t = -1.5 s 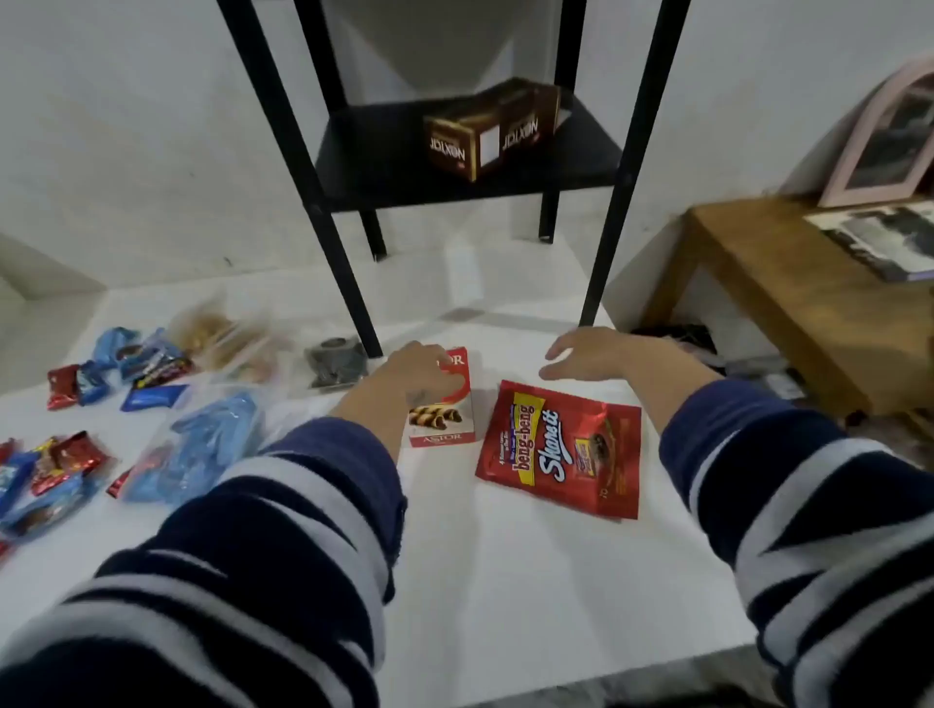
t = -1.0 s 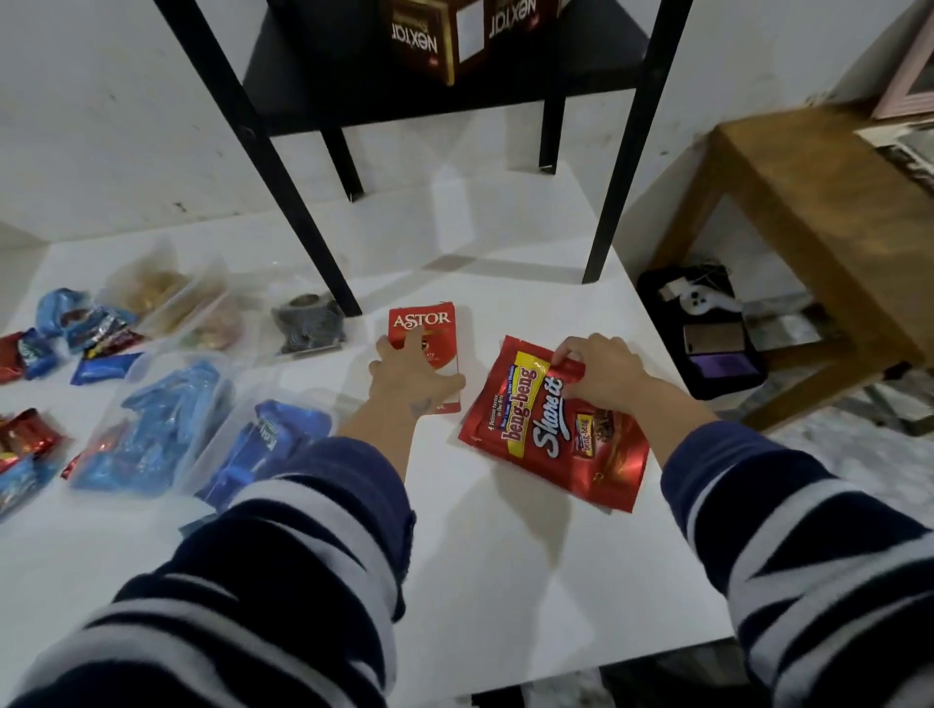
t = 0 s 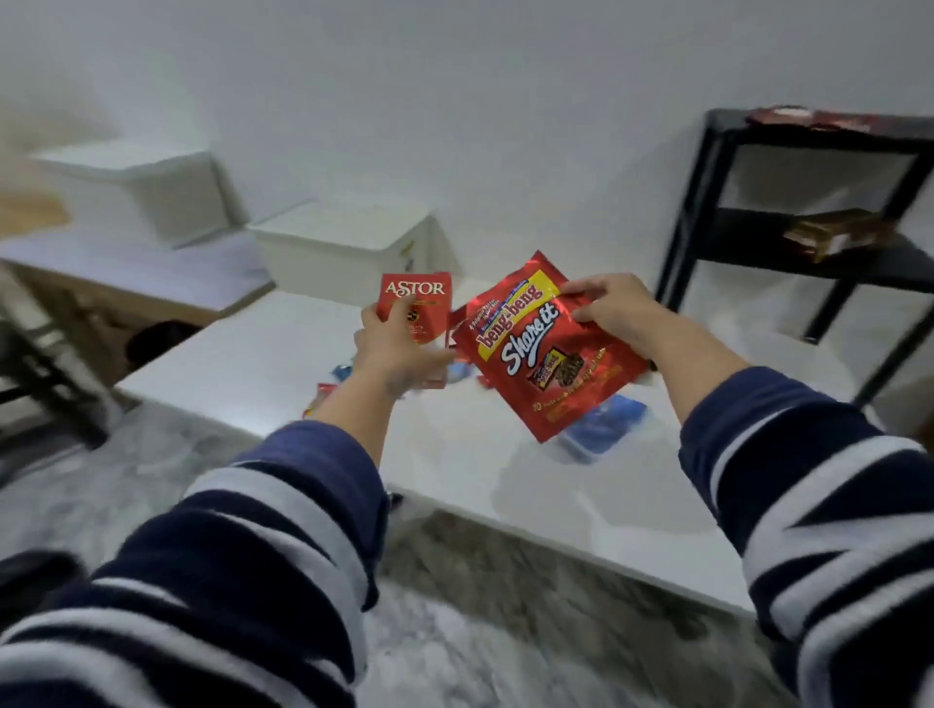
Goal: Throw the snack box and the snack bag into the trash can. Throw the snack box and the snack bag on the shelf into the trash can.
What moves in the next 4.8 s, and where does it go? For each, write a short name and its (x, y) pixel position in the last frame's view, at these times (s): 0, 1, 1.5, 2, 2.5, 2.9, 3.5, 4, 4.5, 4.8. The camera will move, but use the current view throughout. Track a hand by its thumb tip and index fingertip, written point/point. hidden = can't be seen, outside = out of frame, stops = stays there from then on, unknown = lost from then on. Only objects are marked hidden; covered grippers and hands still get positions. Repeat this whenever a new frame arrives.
red Astor snack box: (419, 323) outside outside outside outside outside hidden hidden hidden hidden
red Beng-Beng Share It bag: (543, 347) outside outside outside (26, 612) (26, 612) hidden hidden hidden hidden
left hand: (456, 349)/(413, 295) outside outside outside outside outside outside/(18, 361) (304, 396)/(339, 363) (595, 293)/(612, 266) (708, 169)/(722, 143)
right hand: (573, 320)/(557, 293) outside outside outside (20, 596)/(23, 582) outside (23, 386)/(67, 369) (343, 433)/(393, 412) (659, 341)/(690, 322) (770, 223)/(799, 208)

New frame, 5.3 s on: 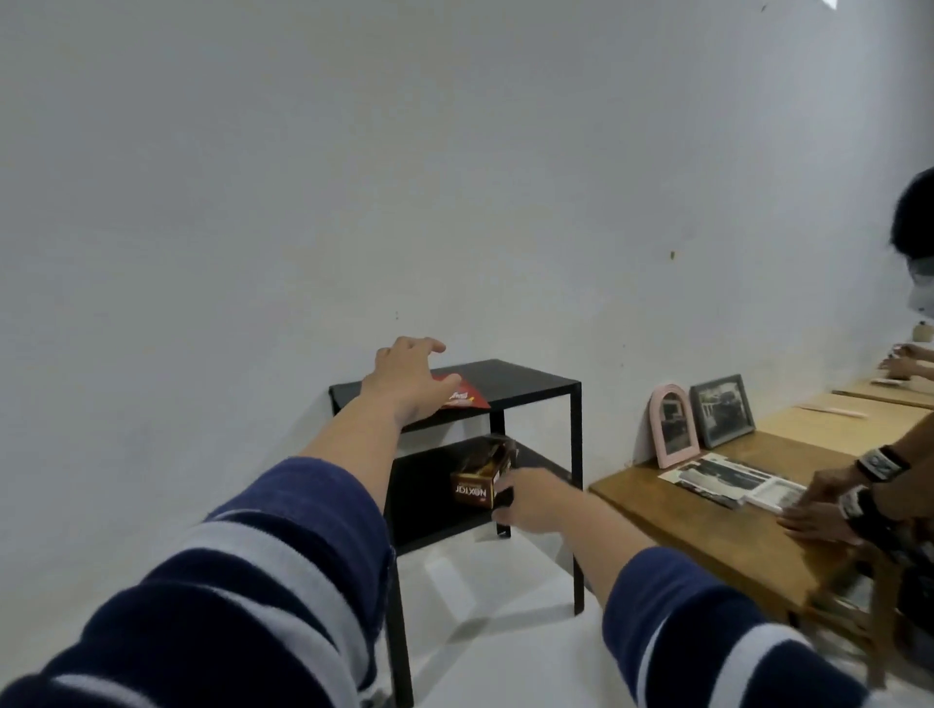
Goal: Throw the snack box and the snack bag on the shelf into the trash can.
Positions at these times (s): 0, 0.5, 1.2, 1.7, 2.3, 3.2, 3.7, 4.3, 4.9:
red Beng-Beng Share It bag: (461, 393) (418, 394) (419, 405) outside hidden hidden hidden hidden hidden
brown Nextar snack box: (483, 472) (490, 458) (512, 490) (372, 664) hidden hidden hidden hidden hidden
left hand: (457, 372)/(443, 342) (499, 407)/(467, 393) (397, 417)/(434, 365) outside unknown
right hand: (495, 514)/(497, 498) (447, 484)/(452, 464) (477, 532)/(475, 493) (330, 704)/(327, 604) unknown

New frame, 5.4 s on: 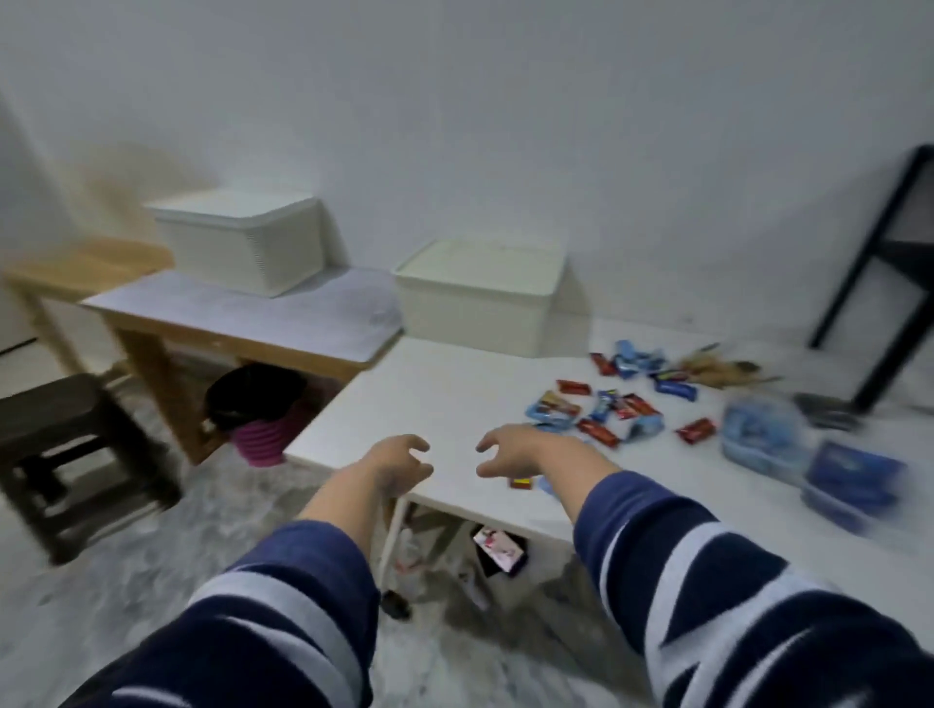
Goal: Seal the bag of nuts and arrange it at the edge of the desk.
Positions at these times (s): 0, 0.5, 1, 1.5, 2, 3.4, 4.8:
clear zip bag of nuts: (699, 362) (699, 362) (699, 362) (694, 355) (676, 329) (650, 391) (641, 393)
left hand: (431, 465)/(427, 448) (691, 420)/(680, 406) (696, 365)/(696, 350) (694, 362)/(699, 345) (695, 342)/(664, 301) (660, 394)/(642, 362) (642, 343)/(645, 348)
right hand: (476, 468)/(477, 445) (747, 425)/(737, 413) (752, 349)/(746, 357) (719, 342)/(718, 352) (690, 290)/(687, 297) (690, 362)/(684, 368) (665, 352)/(664, 358)

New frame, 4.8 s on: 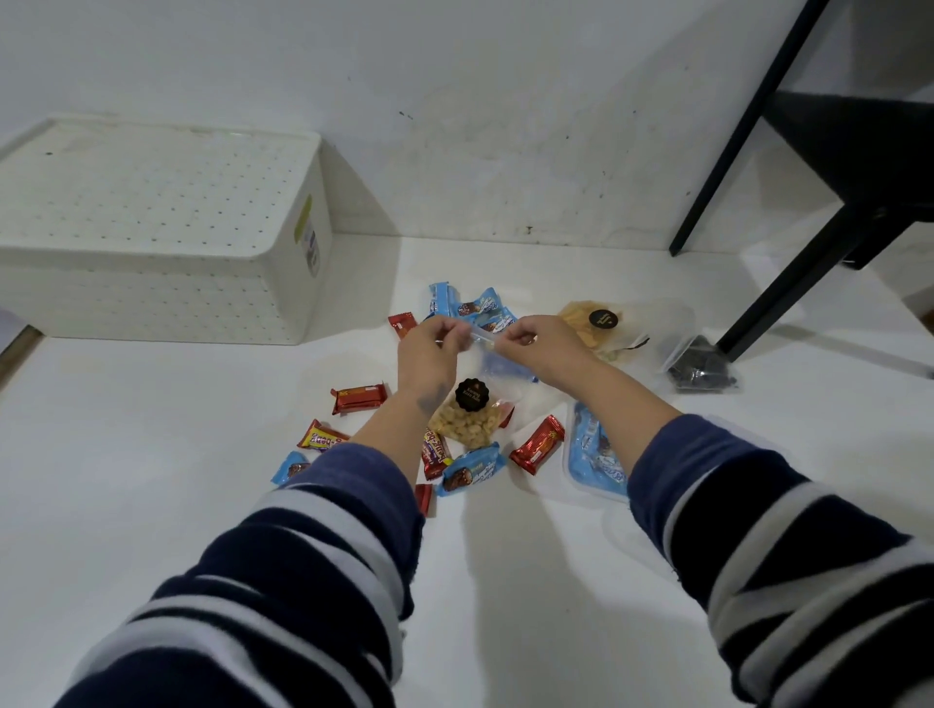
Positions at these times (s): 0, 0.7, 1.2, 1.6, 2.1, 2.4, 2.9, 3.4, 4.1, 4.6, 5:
clear zip bag of nuts: (471, 397) (477, 403) (482, 403) (484, 404) (484, 408) (491, 404) (496, 399) (474, 357) (411, 220) stops
left hand: (461, 323)/(468, 329) (472, 331)/(477, 336) (480, 334)/(482, 335) (482, 338)/(487, 342) (484, 342)/(488, 345) (498, 364)/(462, 334) (492, 432)/(464, 358) (482, 390)/(442, 315) (410, 241)/(380, 192) (421, 242)/(400, 201) (540, 330)/(551, 292)
right hand: (496, 340)/(498, 345) (494, 342)/(491, 346) (526, 344)/(509, 344) (544, 355)/(524, 352) (510, 356)/(506, 359) (509, 348)/(508, 355) (559, 352)/(531, 345) (529, 334)/(551, 291) (430, 238)/(432, 191) (452, 254)/(449, 229) (596, 299)/(581, 281)

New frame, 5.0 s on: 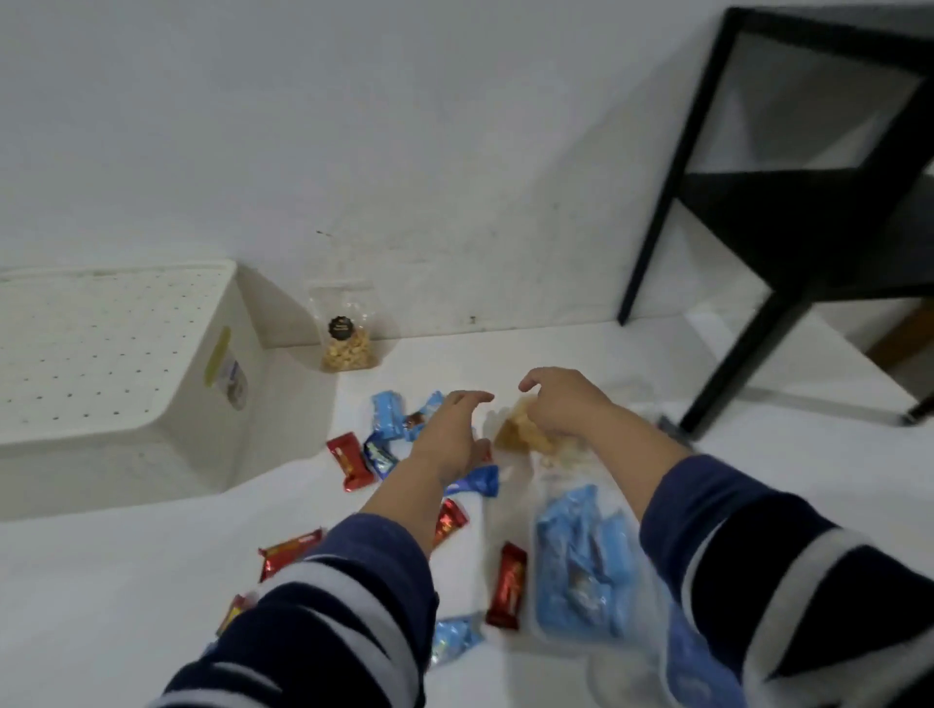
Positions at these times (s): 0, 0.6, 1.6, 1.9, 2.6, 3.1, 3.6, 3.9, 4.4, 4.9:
clear zip bag of orange snack sticks: (525, 429) (548, 420) (456, 478) (464, 485) (469, 492) (469, 495) (474, 501) (473, 499) (477, 505) (479, 507)
left hand: (484, 442)/(491, 397) (540, 429)/(537, 401) (480, 543)/(422, 449) (496, 524)/(424, 447) (486, 522)/(426, 454) (479, 536)/(425, 460) (481, 540)/(435, 461) (483, 541)/(435, 462) stops
right hand: (536, 405)/(519, 383) (595, 420)/(601, 378) (517, 453)/(496, 432) (525, 439)/(505, 424) (508, 427)/(504, 428) (499, 428)/(495, 429) (506, 429)/(509, 455) (488, 428)/(484, 424) (478, 432)/(471, 433) (466, 429)/(458, 434)

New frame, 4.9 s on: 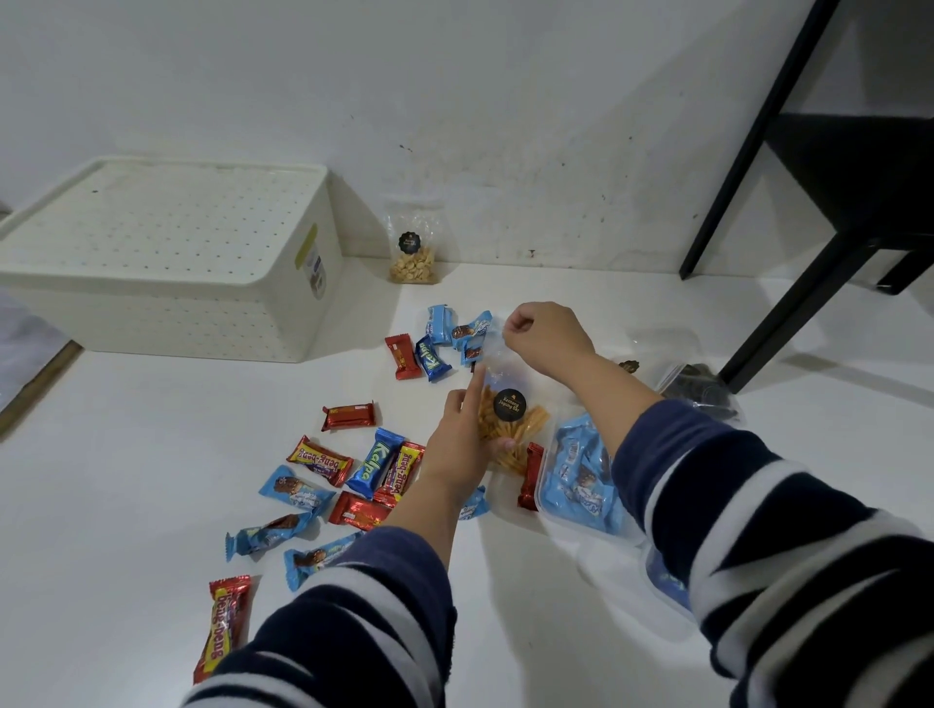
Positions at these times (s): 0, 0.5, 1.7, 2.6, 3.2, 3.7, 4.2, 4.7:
clear zip bag of orange snack sticks: (511, 404) (510, 404) (523, 410) (498, 376) (468, 239) stops
clear zip bag of pale snacks: (630, 368) (630, 368) (630, 368) (630, 368) (630, 368) (630, 368) (630, 368) (624, 341)
left hand: (514, 436)/(480, 362) (515, 436)/(480, 361) (512, 354)/(523, 365) (492, 401)/(472, 353) (458, 273)/(453, 228) (486, 301)/(486, 255) (607, 388)/(615, 355) (595, 382)/(580, 328)
right hand: (510, 332)/(502, 336) (505, 330)/(500, 328) (543, 354)/(543, 367) (525, 383)/(517, 345) (466, 256)/(484, 225) (510, 278)/(506, 260) (669, 341)/(676, 313) (628, 325)/(616, 279)

